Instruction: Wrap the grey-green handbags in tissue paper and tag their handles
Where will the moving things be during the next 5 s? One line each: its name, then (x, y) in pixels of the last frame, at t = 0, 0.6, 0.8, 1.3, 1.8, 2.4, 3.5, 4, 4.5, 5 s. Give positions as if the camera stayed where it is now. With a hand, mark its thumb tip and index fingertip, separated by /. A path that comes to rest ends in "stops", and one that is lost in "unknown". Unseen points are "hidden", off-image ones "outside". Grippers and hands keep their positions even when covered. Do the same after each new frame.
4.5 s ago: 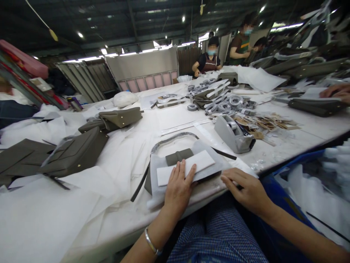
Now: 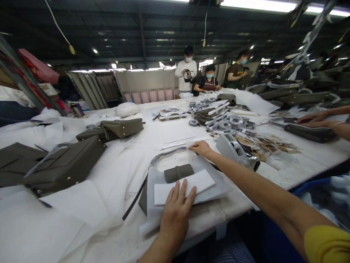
narrow white tissue strip: (220, 221) (208, 177) (208, 194) (210, 198) (210, 189) (204, 177) (215, 201) (219, 212) (220, 223) (214, 194)
left hand: (180, 204)/(195, 187) (180, 203)/(194, 187) (181, 203)/(195, 187) (200, 202)/(204, 190) (199, 202)/(210, 190) (198, 203)/(209, 190) (198, 202)/(210, 190) (200, 202)/(211, 190) (202, 202)/(212, 193) (203, 205)/(212, 197)
right hand: (189, 148)/(191, 150) (211, 176)/(201, 175) (216, 195)/(203, 193) (217, 200)/(206, 196) (221, 215)/(215, 210) (193, 163)/(194, 166) (234, 228)/(226, 227) (235, 228)/(221, 223) (238, 238)/(223, 236) (227, 199)/(218, 201)

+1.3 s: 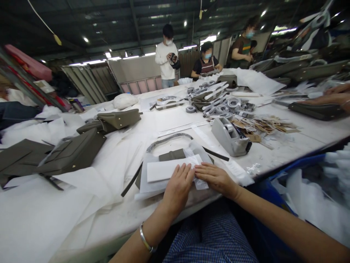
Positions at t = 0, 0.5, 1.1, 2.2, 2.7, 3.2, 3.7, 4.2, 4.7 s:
narrow white tissue strip: (199, 177) (200, 169) (197, 160) (204, 179) (207, 188) (207, 196) (202, 173) (199, 167) (201, 172)
left hand: (190, 181)/(194, 170) (190, 181)/(199, 170) (188, 181)/(198, 170) (188, 181)/(199, 170) (190, 181)/(200, 170) (192, 181)/(201, 172) (193, 183)/(201, 176) (193, 180)/(197, 177) (193, 181)/(197, 176)
right hand: (205, 178)/(194, 175) (207, 190)/(201, 186) (186, 148)/(188, 150) (219, 200)/(212, 199) (220, 200)/(208, 196) (221, 207)/(208, 207) (211, 176)/(202, 178) (195, 162)/(197, 161) (214, 180)/(204, 177)

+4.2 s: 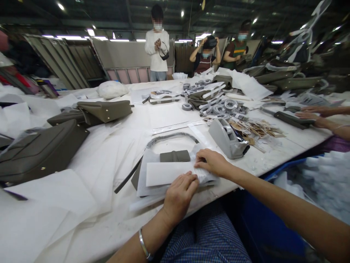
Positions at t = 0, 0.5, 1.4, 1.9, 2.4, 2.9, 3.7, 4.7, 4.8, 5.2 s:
narrow white tissue strip: (200, 171) (203, 177) (208, 205) (202, 176) (199, 168) stops
piece of clear tape: hidden hidden hidden hidden hidden hidden (231, 134) (246, 158) (249, 159) (236, 163)
left hand: (194, 186)/(199, 182) (195, 187)/(199, 182) (196, 190)/(205, 183) (197, 192)/(202, 185) (197, 190)/(199, 185) (195, 188)/(201, 178) (186, 189)/(203, 177) (190, 188)/(202, 178) stops
right hand: (195, 165)/(198, 164) (219, 188)/(209, 185) (225, 231)/(219, 232) (211, 180)/(209, 184) (195, 163)/(196, 164) (193, 157)/(193, 157) (232, 126)/(230, 130) (247, 153)/(248, 155) (249, 155)/(250, 157) (241, 165)/(239, 166)

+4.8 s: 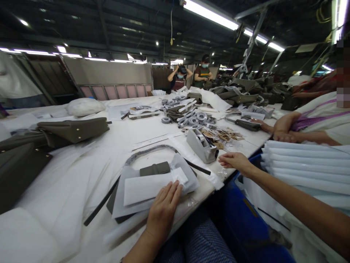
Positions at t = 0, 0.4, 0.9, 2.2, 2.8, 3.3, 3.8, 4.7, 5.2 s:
white rectangular foam pad: (155, 186) (155, 186) (157, 186) (157, 184) (158, 184) (157, 185) (158, 187) (163, 182) (166, 182)
piece of clear tape: (219, 161) (208, 167) (176, 178) (173, 169) (172, 169) hidden hidden hidden hidden
left hand: (171, 199)/(181, 186) (173, 198)/(181, 186) (177, 199)/(181, 187) (177, 198)/(181, 187) (174, 197)/(181, 187) (174, 199)/(182, 188) (176, 199)/(183, 190) (142, 205)/(154, 190) (143, 207)/(155, 190)
right hand: (218, 158)/(220, 160) (211, 167)/(210, 169) (177, 177)/(176, 177) (171, 167)/(170, 165) (170, 168)/(168, 164) (168, 166)/(164, 163) (172, 173)/(166, 166) (187, 189)/(175, 181) (182, 202)/(183, 202)

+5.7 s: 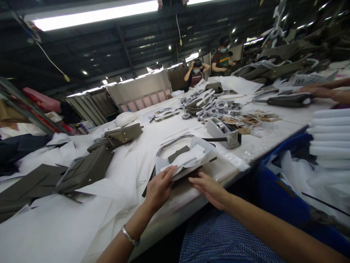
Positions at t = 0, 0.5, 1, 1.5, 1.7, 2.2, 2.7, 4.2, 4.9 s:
grey-green handbag with tissue under its flap: (183, 159) (183, 160) (182, 161) (181, 163) (180, 164) (180, 159) (182, 162) (178, 153) (175, 148)
white rectangular foam pad: (186, 160) (185, 161) (184, 161) (184, 163) (182, 165) (182, 163) (184, 165) (178, 155) (177, 150)
narrow white tissue strip: (200, 151) (200, 155) (199, 153) (198, 155) (197, 156) (199, 152) (201, 155) (194, 135) (191, 133)
narrow white tissue strip: hidden hidden hidden hidden hidden hidden hidden (220, 149) (209, 160)
white foam roll: hidden (175, 180) (177, 177) (179, 188) (180, 187) hidden hidden hidden hidden
left hand: (171, 180)/(177, 166) (166, 179)/(178, 168) (168, 181)/(177, 169) (170, 186)/(177, 174) (180, 192)/(177, 175) (170, 184)/(179, 176) unknown
right hand: (189, 177)/(189, 172) (181, 174)/(184, 173) (181, 171)/(181, 172) (182, 177)/(184, 176) (182, 177)/(184, 175) (182, 175)/(185, 176) (186, 180)/(184, 180) (230, 161)/(226, 158) (213, 170)/(210, 172)

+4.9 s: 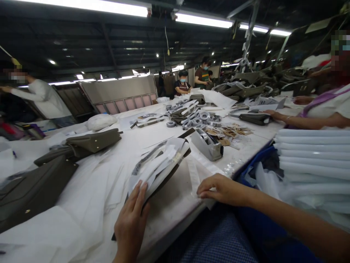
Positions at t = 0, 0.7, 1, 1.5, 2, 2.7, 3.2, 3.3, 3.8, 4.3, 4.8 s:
grey-green handbag with tissue under its flap: (157, 167) (157, 164) (160, 173) (164, 172) stops
white rectangular foam pad: (160, 167) (160, 165) (168, 174) (169, 182) (170, 182) (173, 174) stops
narrow white tissue strip: (176, 148) (176, 152) (184, 164) hidden hidden (189, 164) stops
narrow white tissue strip: (195, 178) (173, 207) (174, 222) (153, 175) (149, 178) (162, 195) (161, 192) (159, 189) (160, 191) (159, 185) (164, 194)
left hand: (145, 199)/(144, 184) (149, 196)/(152, 181) (159, 203)/(166, 191) (167, 212)/(173, 200) (171, 214)/(177, 200) (167, 217)/(167, 204) (167, 217)/(170, 200) (167, 217)/(170, 200) (165, 214)/(169, 198) (164, 203)/(167, 188) (163, 205)/(168, 189)
right hand: (199, 189)/(196, 191) (155, 202)/(149, 190) (176, 191)/(175, 196) (149, 168)/(152, 165) (141, 165)/(144, 168) (174, 198)/(160, 202) (167, 198)/(161, 194) (162, 180)/(157, 178) (157, 183)/(156, 186) (175, 197)/(164, 186) (178, 201)/(169, 198)

